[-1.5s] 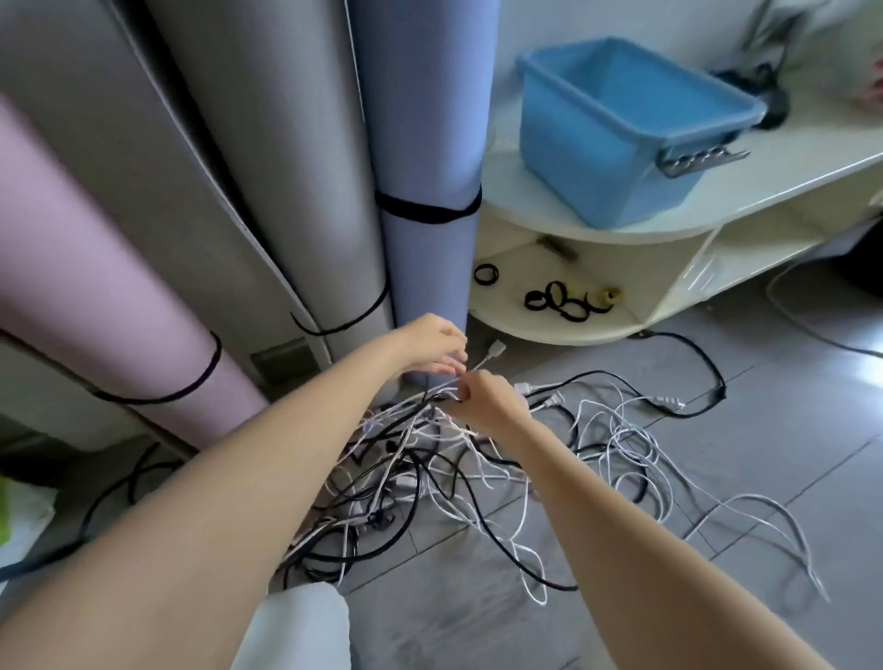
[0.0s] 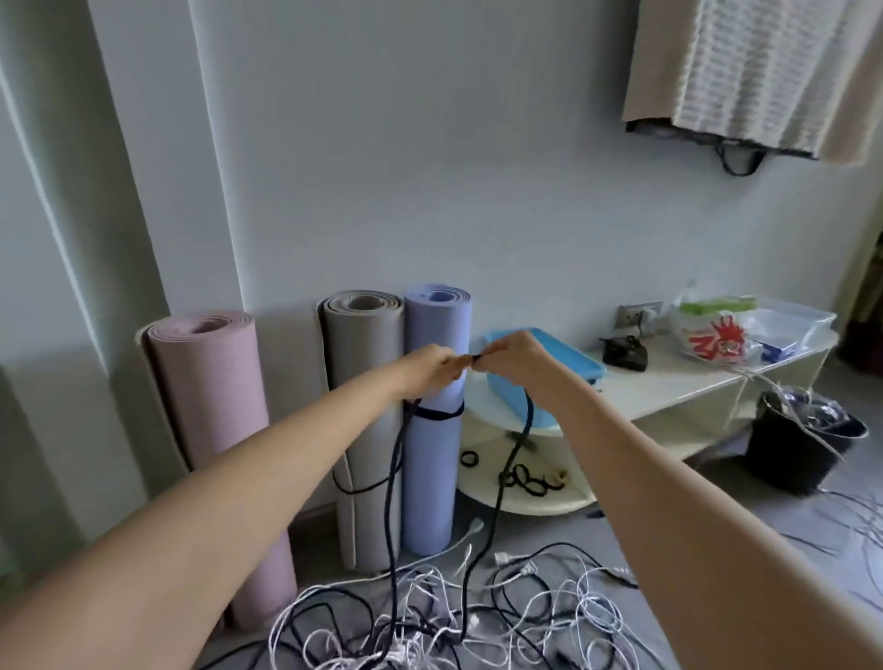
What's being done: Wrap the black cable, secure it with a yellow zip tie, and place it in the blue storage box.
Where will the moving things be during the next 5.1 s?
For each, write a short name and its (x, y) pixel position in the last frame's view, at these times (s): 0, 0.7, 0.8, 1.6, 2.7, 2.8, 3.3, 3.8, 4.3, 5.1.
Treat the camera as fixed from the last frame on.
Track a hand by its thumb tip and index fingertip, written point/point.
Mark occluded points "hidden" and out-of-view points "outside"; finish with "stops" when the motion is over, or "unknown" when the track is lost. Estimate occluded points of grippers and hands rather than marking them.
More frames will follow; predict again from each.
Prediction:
thick black HDMI cable: (469, 363) (484, 283) (491, 326) (502, 338) (418, 474) (405, 475) (447, 438) (429, 401) (401, 438) (458, 451)
left hand: (475, 349)/(454, 377) (460, 300)/(450, 326) (492, 326)/(476, 351) (411, 366)/(403, 391) (423, 431)/(426, 446) (401, 440)/(404, 457) (461, 421)/(477, 451) (427, 354)/(460, 357) (402, 393)/(409, 395) (475, 396)/(508, 445)
right hand: (475, 369)/(479, 373) (533, 367)/(561, 323) (500, 347)/(497, 288) (537, 411)/(537, 428) (448, 475)/(467, 478) (471, 464)/(483, 470) (464, 424)/(475, 432) (472, 482)/(493, 483) (432, 467)/(442, 470) (469, 402)/(467, 436)

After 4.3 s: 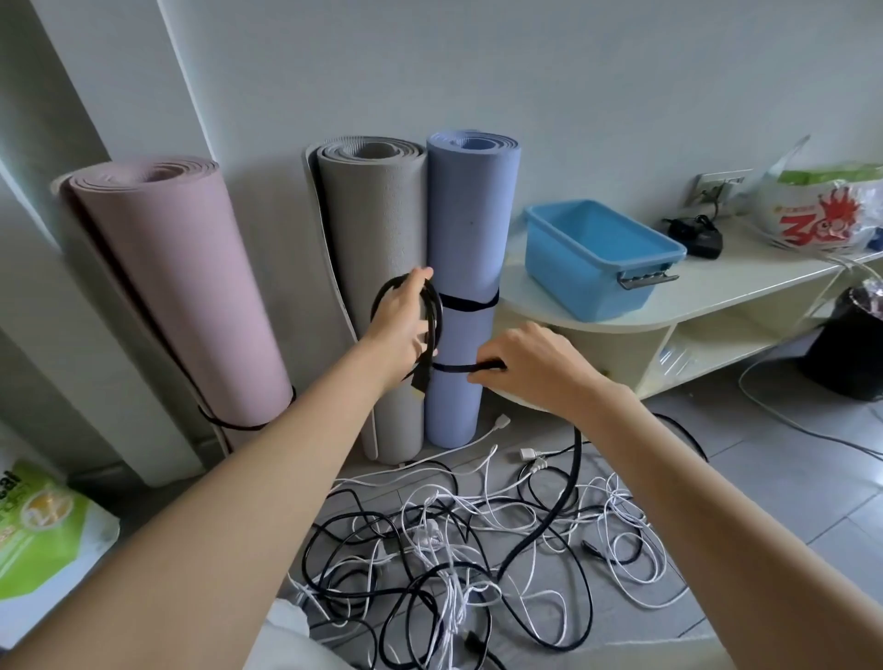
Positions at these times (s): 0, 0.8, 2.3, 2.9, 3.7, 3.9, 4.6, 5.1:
thick black HDMI cable: (425, 329) (507, 347) (492, 337) (494, 324) (517, 303) (506, 303) (503, 305) (470, 324)
left hand: (426, 269)/(435, 274) (535, 269)/(585, 341) (543, 284)/(583, 335) (526, 297)/(559, 307) (484, 244)/(500, 293) (461, 244)/(483, 290) (510, 237)/(531, 265) (473, 260)/(500, 284)
right hand: (467, 365)/(479, 369) (525, 279)/(515, 327) (516, 268)/(506, 289) (518, 255)/(504, 293) (558, 276)/(540, 300) (540, 247)/(523, 294) (524, 257)/(487, 291) (492, 357)/(503, 358)

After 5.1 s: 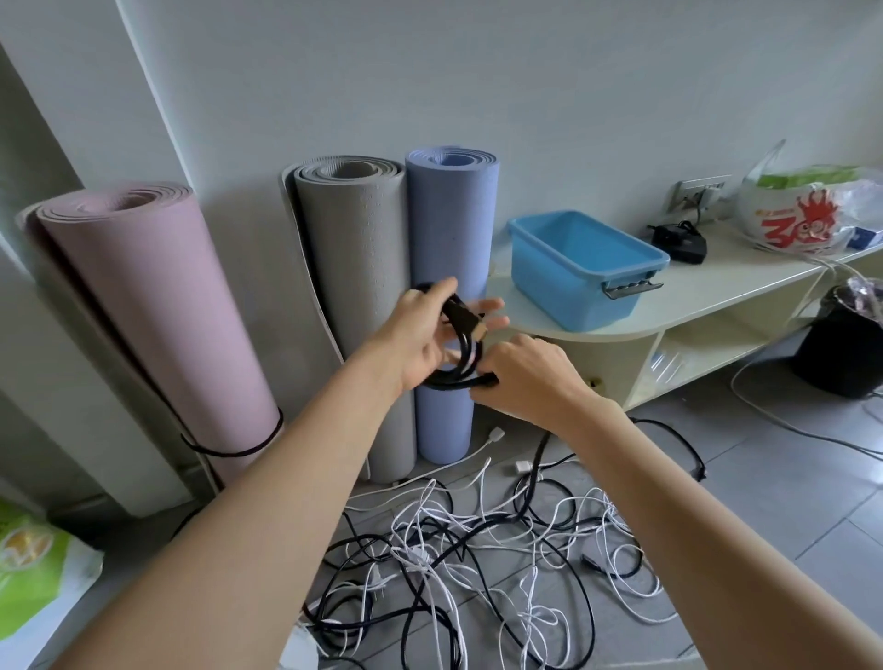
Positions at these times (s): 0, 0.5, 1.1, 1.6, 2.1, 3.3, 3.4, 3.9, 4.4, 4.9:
thick black HDMI cable: (453, 343) (466, 379) (454, 325) (475, 318) (401, 279) (413, 276) (418, 284) (400, 301) (432, 332) (421, 268)
left hand: (453, 278)/(482, 300) (484, 325)/(497, 380) (469, 279)/(504, 308) (476, 267)/(501, 295) (353, 223)/(388, 238) (386, 227)/(412, 238) (398, 234)/(425, 245) (381, 252)/(399, 262) (443, 283)/(458, 301) (420, 221)/(417, 225)
right hand: (476, 375)/(488, 376) (509, 348)/(508, 349) (490, 344)/(460, 310) (485, 257)/(466, 302) (486, 339)/(510, 381) (501, 370)/(509, 394) (523, 299)/(506, 319) (481, 289)/(466, 306) (472, 332)/(490, 302) (453, 387)/(456, 396)

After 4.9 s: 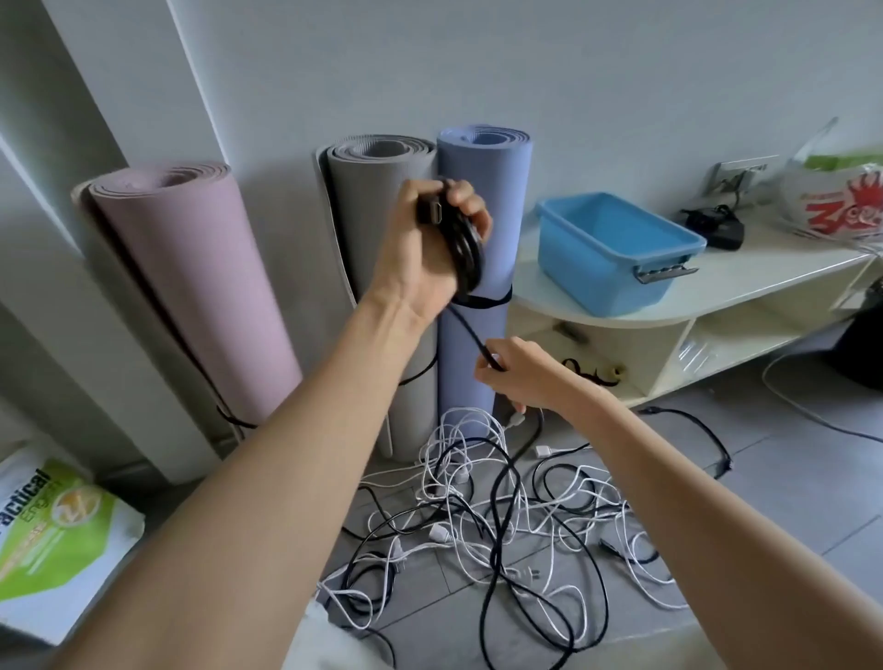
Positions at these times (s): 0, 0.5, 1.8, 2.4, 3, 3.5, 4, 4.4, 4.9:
thick black HDMI cable: (455, 246) (441, 309) (472, 276) (437, 297) (421, 323) (407, 390) (456, 392) (416, 369) (371, 311)
left hand: (457, 197)/(455, 201) (483, 274)/(485, 281) (473, 226)/(464, 232) (510, 296)/(494, 328) (465, 373)/(448, 358) (435, 418)/(414, 414) (480, 374)/(454, 369) (440, 362)/(417, 356) (422, 321)/(410, 336)
right hand: (481, 366)/(485, 376) (508, 347)/(518, 350) (477, 375)/(495, 386) (531, 343)/(512, 329) (513, 394)/(497, 388) (583, 270)/(556, 262) (490, 366)/(450, 315) (490, 348)/(503, 353) (511, 354)/(508, 360)

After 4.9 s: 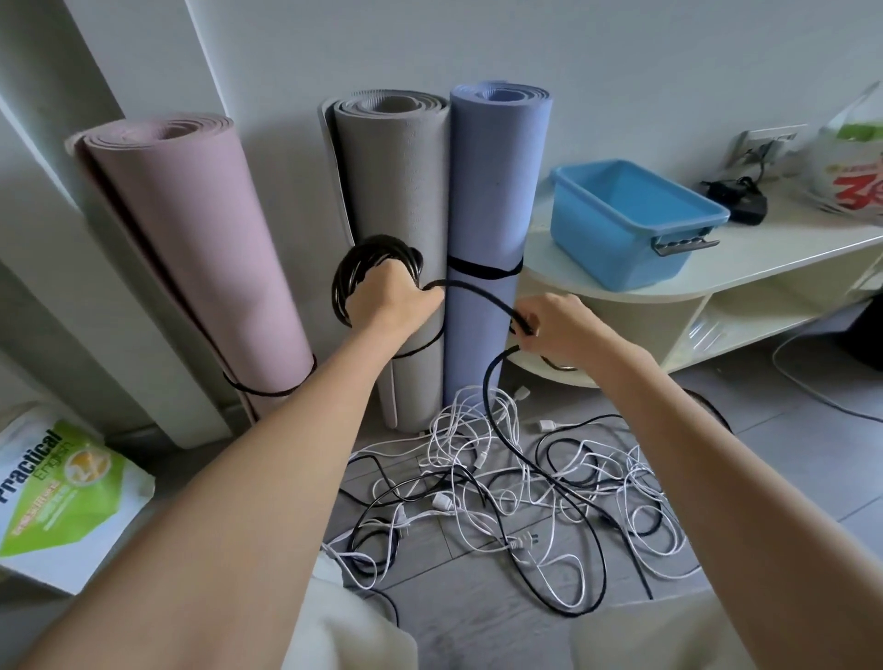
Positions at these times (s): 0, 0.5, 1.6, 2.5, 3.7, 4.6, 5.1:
thick black HDMI cable: (378, 276) (414, 304) (456, 236) (507, 334) (535, 326) (435, 291) (502, 344)
left hand: (431, 289)/(418, 304) (447, 332)/(431, 343) (426, 178)/(427, 187) (552, 286)/(537, 314) (559, 294)/(545, 306) (477, 240)/(469, 260) (560, 312)/(541, 334)
right hand: (522, 324)/(518, 330) (574, 265)/(576, 249) (526, 317)/(517, 321) (566, 238)/(567, 205) (558, 256)/(546, 297) (545, 283)/(548, 294) (584, 260)/(603, 282)

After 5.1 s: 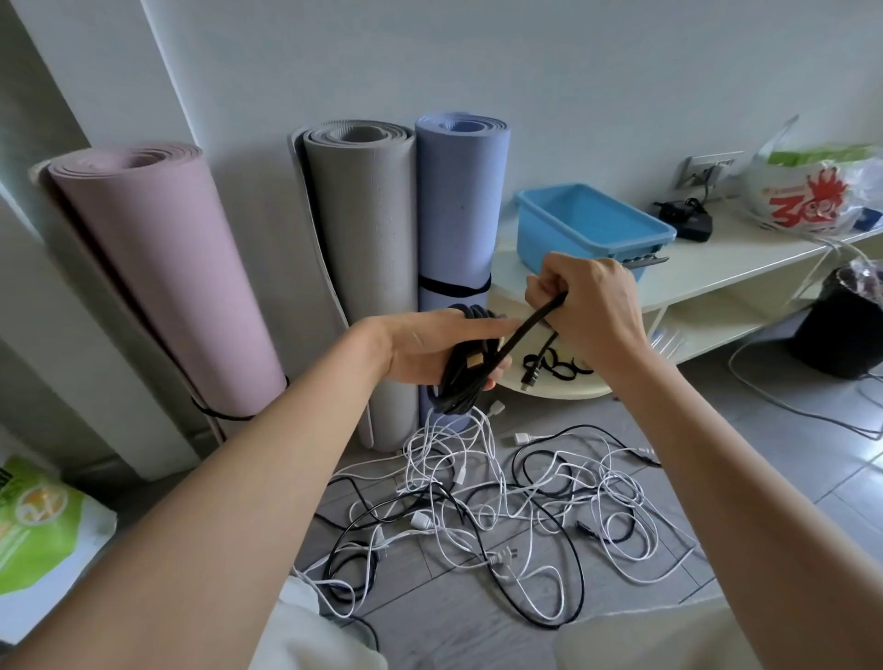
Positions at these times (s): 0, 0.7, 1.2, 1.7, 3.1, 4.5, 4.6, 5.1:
thick black HDMI cable: (469, 359) (474, 262) (368, 288) (458, 330) (506, 451) (528, 416) stops
left hand: (521, 327)/(504, 348) (487, 211)/(466, 223) (416, 259)/(414, 290) (495, 286)/(503, 311) (521, 423)/(520, 427) (549, 378)/(544, 387) (547, 375)/(541, 385) (546, 384)/(541, 393)
right hand: (543, 278)/(560, 298) (506, 340)/(527, 342) (490, 377)/(455, 371) (488, 283)/(490, 324) (494, 382)/(494, 409) (570, 386)/(572, 403) (575, 390)/(577, 398) (558, 392)/(557, 375)

